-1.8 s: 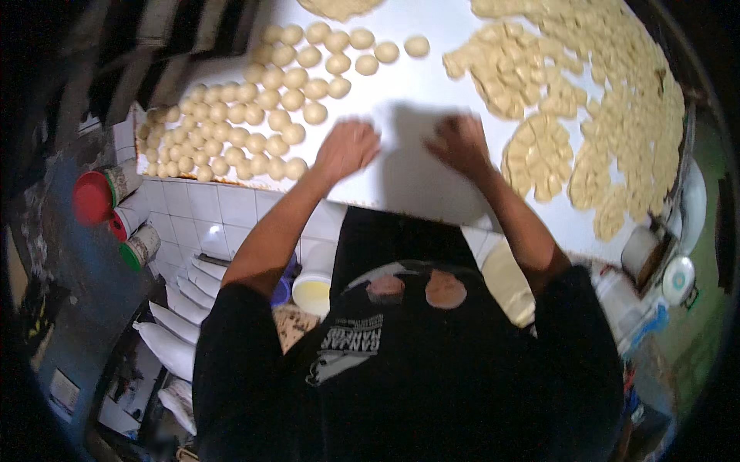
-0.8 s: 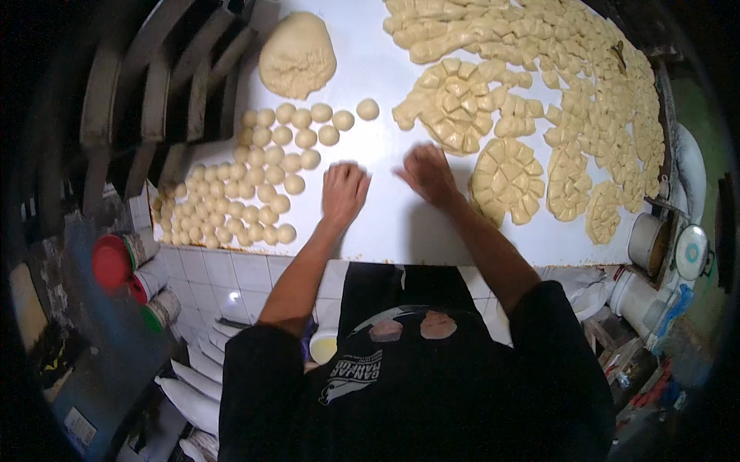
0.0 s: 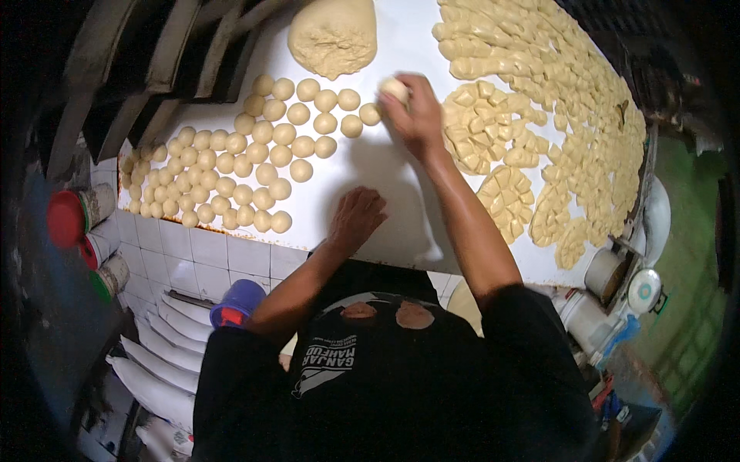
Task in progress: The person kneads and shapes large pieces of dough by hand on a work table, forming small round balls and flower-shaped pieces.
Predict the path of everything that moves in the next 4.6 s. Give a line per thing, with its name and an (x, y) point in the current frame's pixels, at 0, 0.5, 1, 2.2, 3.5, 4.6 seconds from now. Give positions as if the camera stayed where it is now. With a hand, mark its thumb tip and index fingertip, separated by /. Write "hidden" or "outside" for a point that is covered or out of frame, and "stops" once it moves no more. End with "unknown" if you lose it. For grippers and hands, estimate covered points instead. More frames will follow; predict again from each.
small dough ball: (394, 90) (383, 86) (372, 81) stops
small dough ball: (356, 182) (371, 130) (390, 71) stops
small dough ball: hidden hidden (375, 254) hidden (413, 71) (410, 73)
left hand: (374, 211)/(377, 198) (422, 94)/(421, 71) (378, 236)/(379, 232) (393, 207)/(386, 201) (424, 72)/(416, 53) (368, 219)/(382, 197)
right hand: (382, 108)/(399, 82) (458, 191)/(467, 176) (426, 208)/(440, 197) (396, 198)/(410, 195) (389, 202)/(401, 182) (426, 212)/(440, 203)

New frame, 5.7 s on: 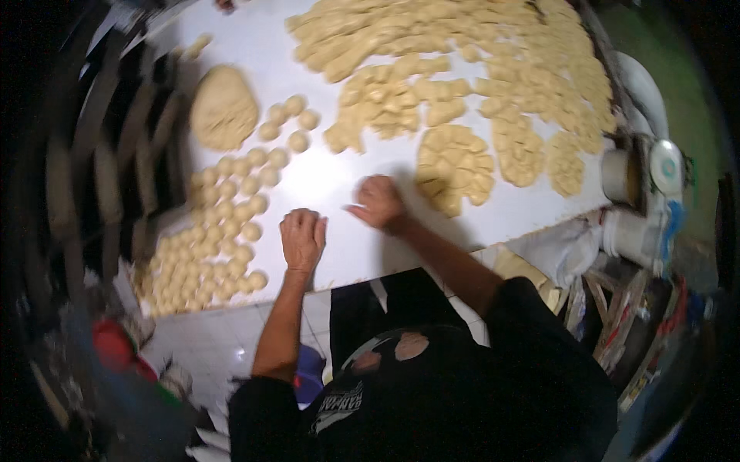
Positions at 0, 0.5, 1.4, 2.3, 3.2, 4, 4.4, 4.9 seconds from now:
small dough ball: hidden hidden hidden hidden (323, 127) (303, 141) stops
long dough strip: hidden hidden hidden hidden hidden (356, 152) (324, 190) (330, 162)
left hand: (329, 226)/(321, 225) (341, 246)/(336, 245) (334, 230)/(326, 225) (323, 234)/(303, 219) (333, 236)/(313, 217) (355, 202)/(351, 192) (294, 239)/(303, 236) (321, 224)/(309, 207)
right hand: (356, 219)/(364, 213) (364, 237)/(371, 229) (361, 211)/(368, 202) (351, 219)/(357, 208) (315, 139)/(323, 124) (359, 236)/(363, 218) (395, 291)/(386, 285) (394, 215)/(398, 209)

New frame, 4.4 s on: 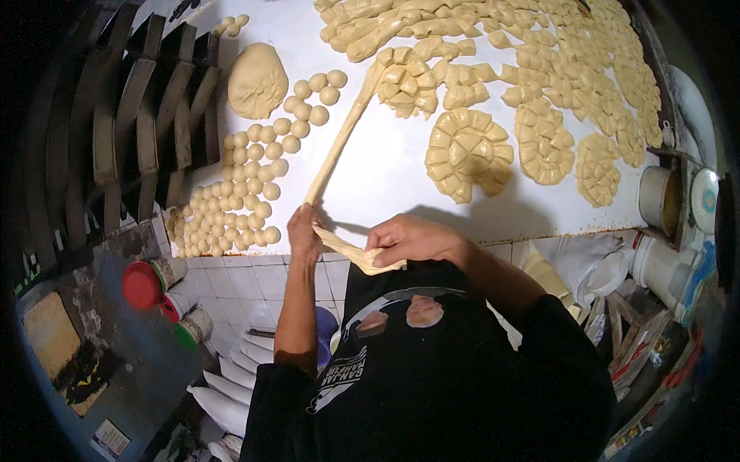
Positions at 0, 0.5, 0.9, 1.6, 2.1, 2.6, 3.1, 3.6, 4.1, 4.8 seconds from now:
long dough strip: (333, 162) (346, 136) (326, 146) (320, 196) (318, 191) (327, 201) (351, 236) hidden hidden hidden
torn dough piece: hidden (389, 188) (400, 190) (376, 191) (394, 196) (394, 196) (394, 196) (394, 196) (363, 130) (353, 125)
small dough ball: hidden hidden hidden hidden hidden hidden hidden (395, 247) (436, 230) (391, 140)
left hand: (307, 204)/(316, 202) (331, 193)/(323, 176) (377, 104)/(360, 76) (310, 243)/(304, 236) (304, 206)/(307, 193) (306, 200)/(312, 200) (340, 231)/(337, 227) (340, 210)/(326, 186) (357, 137)/(361, 131) (350, 141)/(358, 131)
right hand: (376, 264)/(372, 258) (402, 193)/(409, 187) (412, 210)/(422, 190) (393, 194)/(388, 179) (333, 177)/(329, 169) (329, 209)/(334, 189) (347, 249)/(351, 234) (411, 243)/(399, 238) (440, 232)/(436, 222) (375, 136)/(382, 129)

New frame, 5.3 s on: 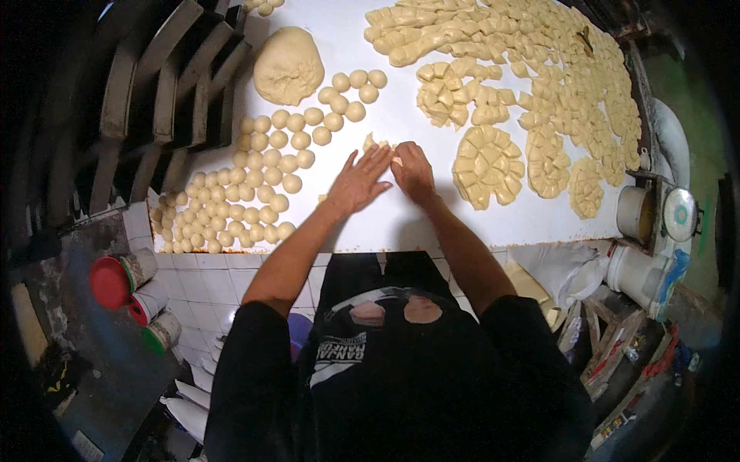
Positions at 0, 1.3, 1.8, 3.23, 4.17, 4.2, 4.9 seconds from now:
small dough ball: (321, 199) hidden hidden hidden hidden hidden (342, 204)
small dough ball: (397, 161) hidden hidden hidden hidden hidden (398, 198)
left hand: (390, 182)/(392, 151) (373, 222)/(368, 218) (376, 210)/(375, 184) (382, 186)/(377, 184) (360, 192)/(355, 186) (368, 190)/(362, 185) (356, 216)/(324, 194)
right hand: (396, 166)/(399, 156) (395, 212)/(406, 206) (411, 188)/(411, 181) (408, 172)/(423, 168) (401, 179)/(411, 171) (398, 180)/(409, 172) (395, 205)/(396, 183)

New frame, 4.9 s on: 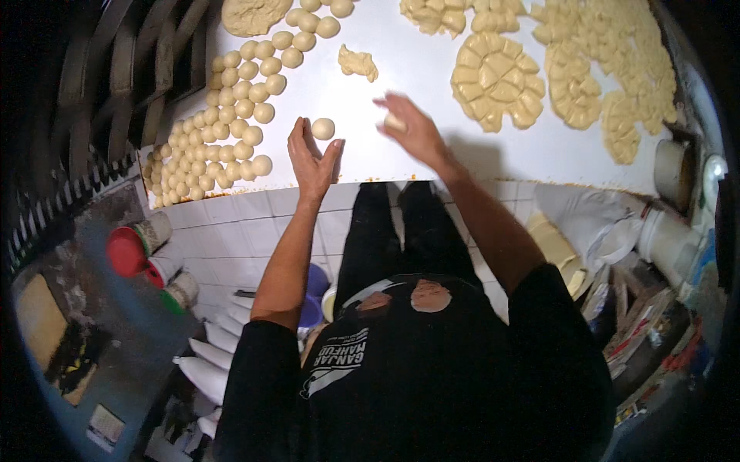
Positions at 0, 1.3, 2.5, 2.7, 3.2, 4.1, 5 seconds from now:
torn dough piece: (357, 62) (357, 62) (336, 131) (334, 140) hidden hidden hidden
small dough ball: (324, 128) (365, 3) stops
small dough ball: (394, 121) hidden (358, 32) stops
left hand: (340, 141)/(303, 119) (335, 178)/(329, 162) (384, 76)/(376, 63) (338, 132)/(338, 122) (327, 146)/(319, 138) (357, 159)/(350, 154) (364, 117)/(355, 115)
right hand: (386, 126)/(387, 101) (381, 114)/(393, 104) (446, 54)/(452, 54) (436, 54)/(437, 43) (417, 137)/(427, 132) (384, 137)/(395, 129) (379, 107)/(392, 98)

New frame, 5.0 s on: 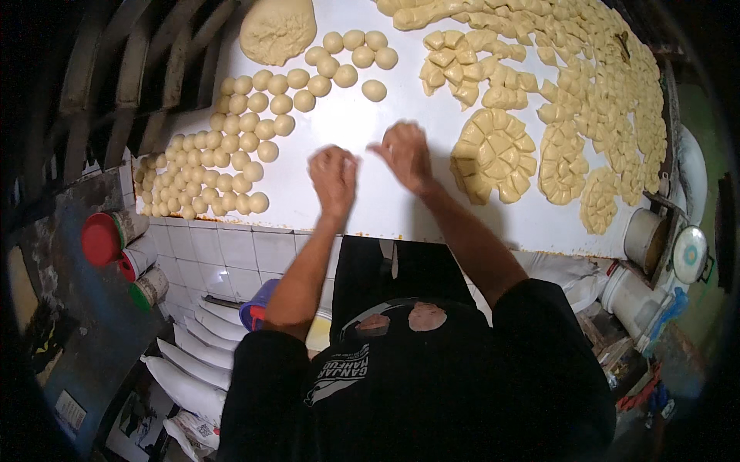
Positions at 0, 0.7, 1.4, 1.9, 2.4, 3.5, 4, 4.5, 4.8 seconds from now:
small dough ball: hidden (420, 85) (397, 82) stops
small dough ball: hidden hidden hidden hidden (372, 147) (338, 109) (330, 111) stops
small dough piece: hidden hidden hidden hidden hidden hidden (428, 42) (323, 210) (305, 211)
small dough piece: hidden hidden hidden hidden hidden hidden hidden (436, 48) (424, 114)
left hand: (359, 171)/(351, 167) (372, 189)/(376, 169) (321, 216)/(310, 196) (339, 247)/(328, 230) (342, 249)/(332, 231) (319, 186)/(316, 168) (437, 78)/(418, 48) (315, 220)/(310, 205) (309, 211)/(300, 199)
right hand: (375, 163)/(389, 156) (406, 95)/(422, 80) (380, 172)/(390, 160) (374, 154)/(384, 145) (360, 130)/(350, 128) (335, 132)/(350, 109) (417, 207)/(423, 206) (417, 78)/(428, 69) (406, 129)/(407, 117)

